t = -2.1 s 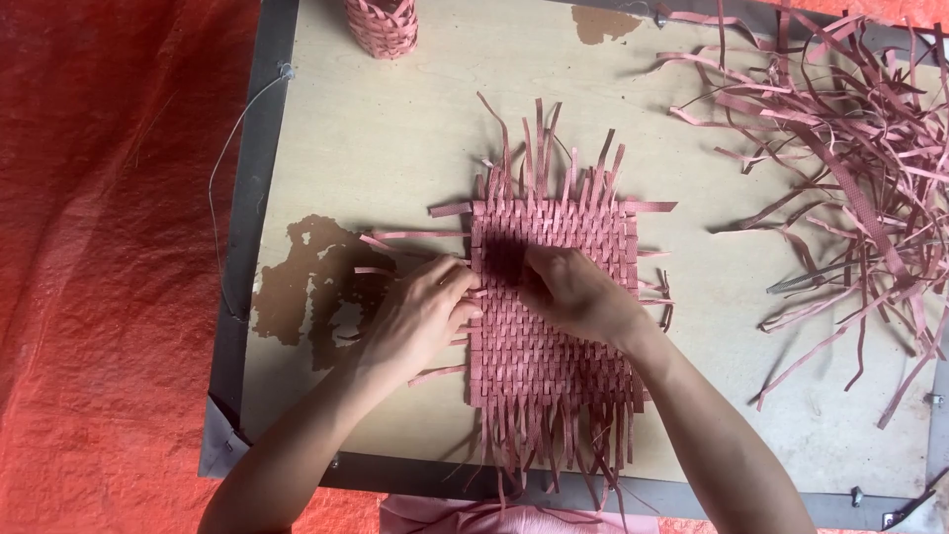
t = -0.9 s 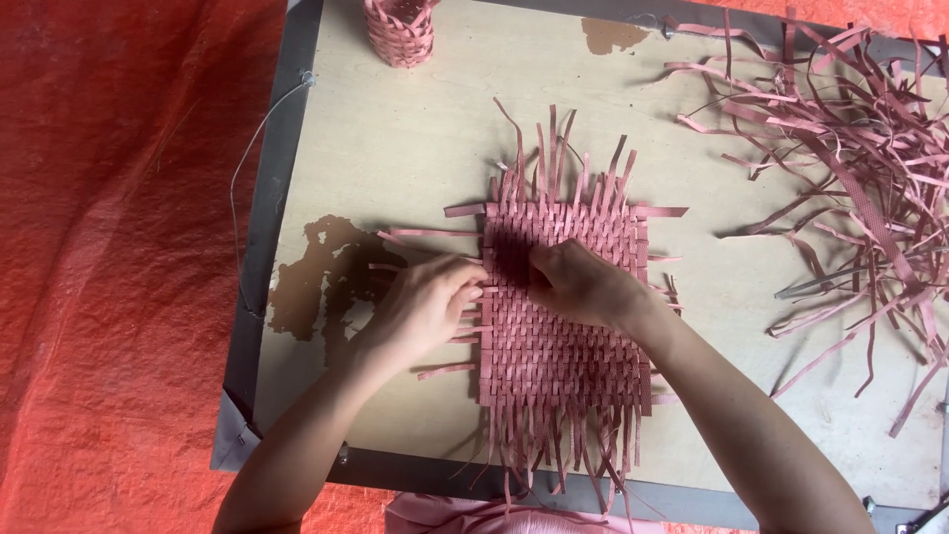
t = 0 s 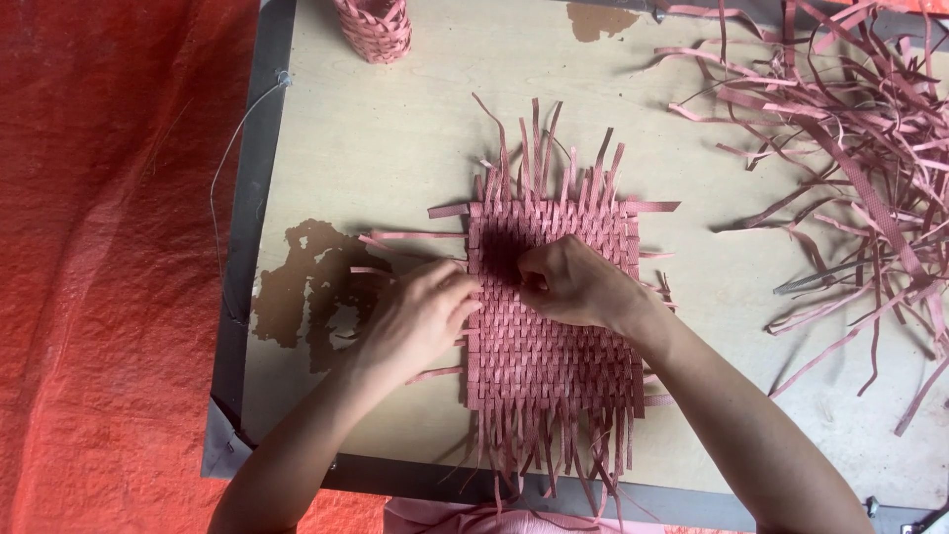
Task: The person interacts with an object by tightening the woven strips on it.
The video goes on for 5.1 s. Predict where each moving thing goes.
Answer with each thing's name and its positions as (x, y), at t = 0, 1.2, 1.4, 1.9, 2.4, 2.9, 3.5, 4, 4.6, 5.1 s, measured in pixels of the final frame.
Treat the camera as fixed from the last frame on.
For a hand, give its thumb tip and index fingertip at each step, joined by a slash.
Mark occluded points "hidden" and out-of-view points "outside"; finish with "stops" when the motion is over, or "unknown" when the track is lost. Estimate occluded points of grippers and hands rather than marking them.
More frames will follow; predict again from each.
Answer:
pink woven mat: (553, 307) (550, 306) (547, 306) (547, 305) (548, 301) (539, 302) stops
left hand: (471, 303)/(471, 299) (507, 291)/(506, 287) (500, 289)/(498, 288) (495, 294)/(482, 301) (493, 295)/(489, 298) (487, 291)/(472, 295) (474, 300)/(466, 302) (486, 298)/(475, 298) (466, 290)/(455, 292) (473, 291)/(465, 289)
right hand: (520, 289)/(534, 303) (528, 285)/(530, 296) (530, 287)/(526, 278) (536, 279)/(526, 272) (537, 281)/(527, 272) (534, 279)/(526, 274) stops

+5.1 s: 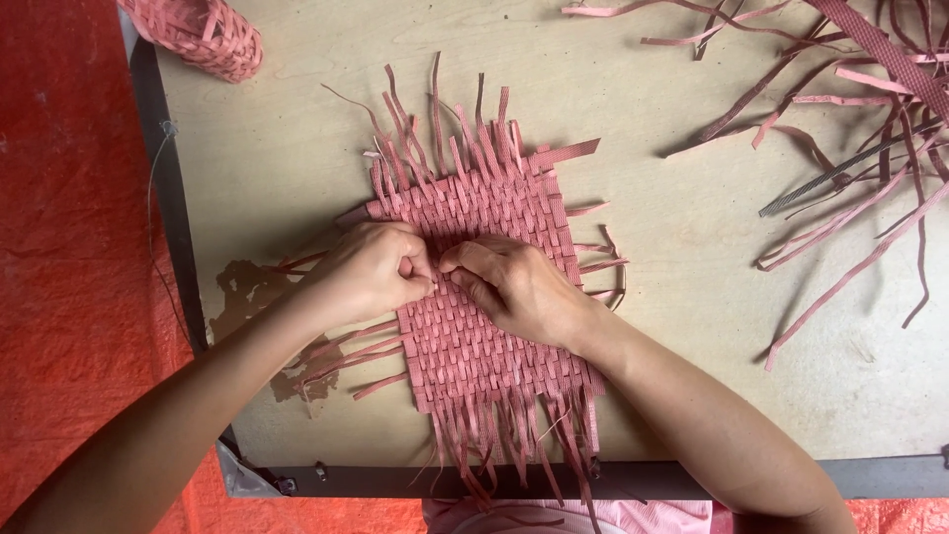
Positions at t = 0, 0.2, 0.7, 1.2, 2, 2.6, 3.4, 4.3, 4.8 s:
left hand: (423, 289)/(416, 288) (423, 294)/(417, 293) (423, 293)/(423, 292) (410, 304)/(404, 304) (398, 291)/(396, 289) (414, 286)/(407, 291) (412, 296)/(426, 305) (421, 298)/(435, 308) (430, 305)/(431, 315)
right hand: (456, 273)/(444, 269) (454, 273)/(442, 272) (452, 273)/(443, 275) (448, 280)/(438, 282) (436, 279)/(430, 279) (441, 277)/(440, 273) (454, 285)/(451, 281) (458, 291)/(455, 287) (457, 292)/(456, 291)

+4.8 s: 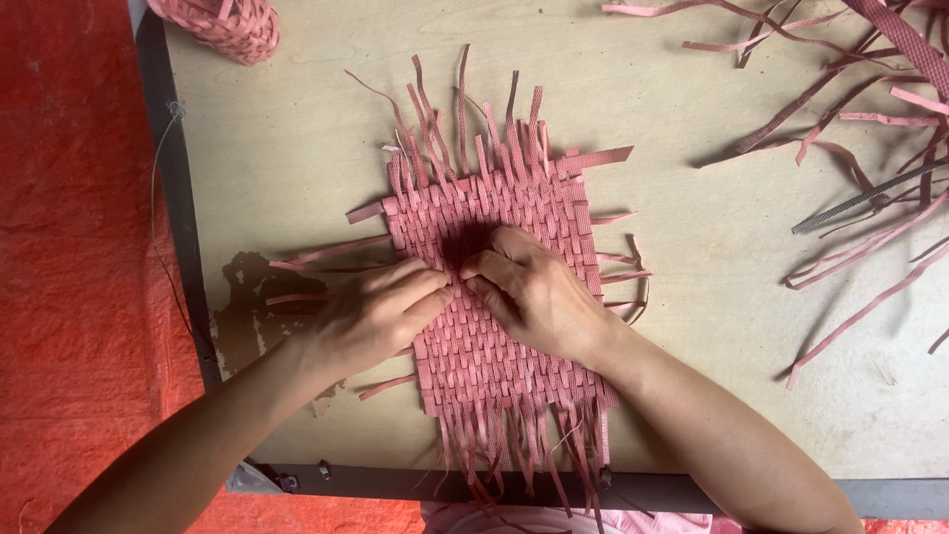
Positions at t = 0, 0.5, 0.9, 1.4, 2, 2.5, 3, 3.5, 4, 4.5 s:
left hand: (444, 294)/(443, 304) (446, 295)/(439, 297) (447, 294)/(439, 300) (455, 284)/(446, 279) (440, 272)/(432, 273) (447, 279)/(441, 276) (440, 287)/(440, 285) (466, 315)/(452, 283) (460, 317)/(448, 286) (444, 298)/(448, 282)

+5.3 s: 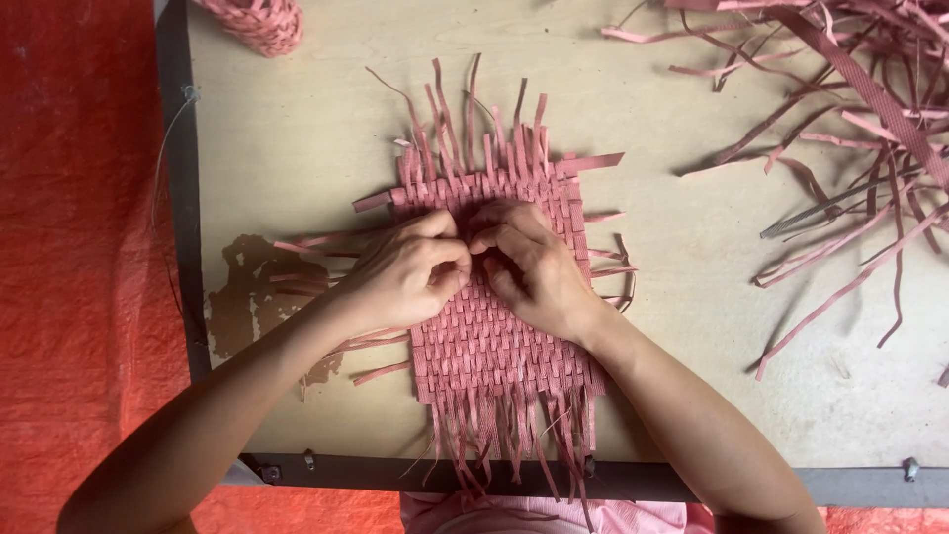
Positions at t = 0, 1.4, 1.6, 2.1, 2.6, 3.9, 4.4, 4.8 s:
left hand: (458, 278)/(451, 280) (451, 276)/(455, 268) (451, 275)/(454, 270) (443, 279)/(439, 275) (441, 272)/(438, 271) (459, 276)/(464, 275) (457, 267)/(462, 268) (462, 268)/(470, 273)

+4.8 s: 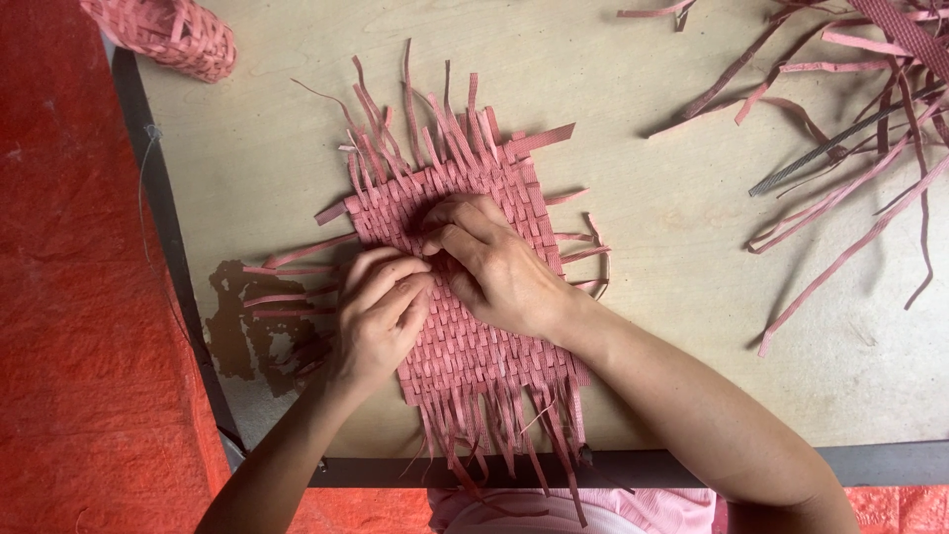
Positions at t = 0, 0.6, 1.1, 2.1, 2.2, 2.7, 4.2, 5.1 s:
pink woven mat: (467, 276) (468, 275) (471, 276) (478, 265) (483, 264) (490, 262) (499, 267) (502, 274)
left hand: (424, 275)/(432, 280) (430, 273)/(425, 271) (432, 276)/(419, 255) (406, 283)/(391, 261) (421, 290)/(394, 260) (448, 323)/(398, 256) (458, 324)/(390, 229) (464, 282)/(419, 229)
right hand: (445, 257)/(428, 249) (451, 254)/(428, 249) (452, 255)/(433, 245) (469, 263)/(463, 252) (469, 256)/(464, 250) (466, 297)/(451, 241) (476, 301)/(464, 209) (459, 228)/(454, 219)

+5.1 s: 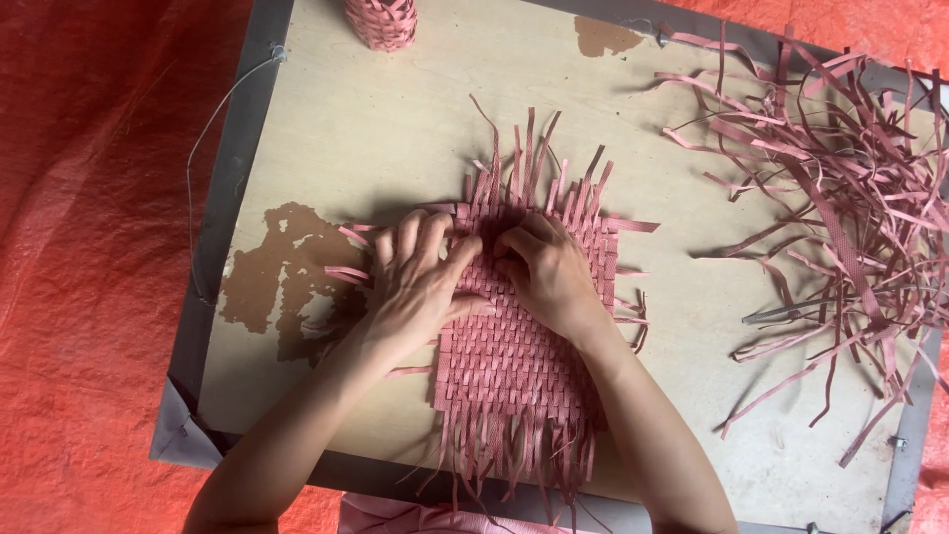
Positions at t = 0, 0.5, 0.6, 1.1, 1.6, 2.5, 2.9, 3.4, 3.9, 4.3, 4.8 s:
left hand: (488, 308)/(468, 248) (476, 310)/(455, 243) (483, 312)/(455, 245) (491, 312)/(455, 249) (499, 306)/(453, 227) (492, 306)/(468, 229) (475, 346)/(471, 240) (469, 339)/(480, 263) (475, 341)/(499, 262) (474, 346)/(492, 253) (475, 337)/(488, 286)
right hand: (499, 261)/(497, 252) (483, 271)/(480, 243) (484, 274)/(484, 242) (483, 265)/(484, 244) (545, 254)/(538, 235) (564, 291)/(572, 241) (528, 309)/(526, 261) (515, 314)/(510, 256) (529, 311)/(517, 257) (528, 312)/(517, 263) (533, 301)/(522, 275)

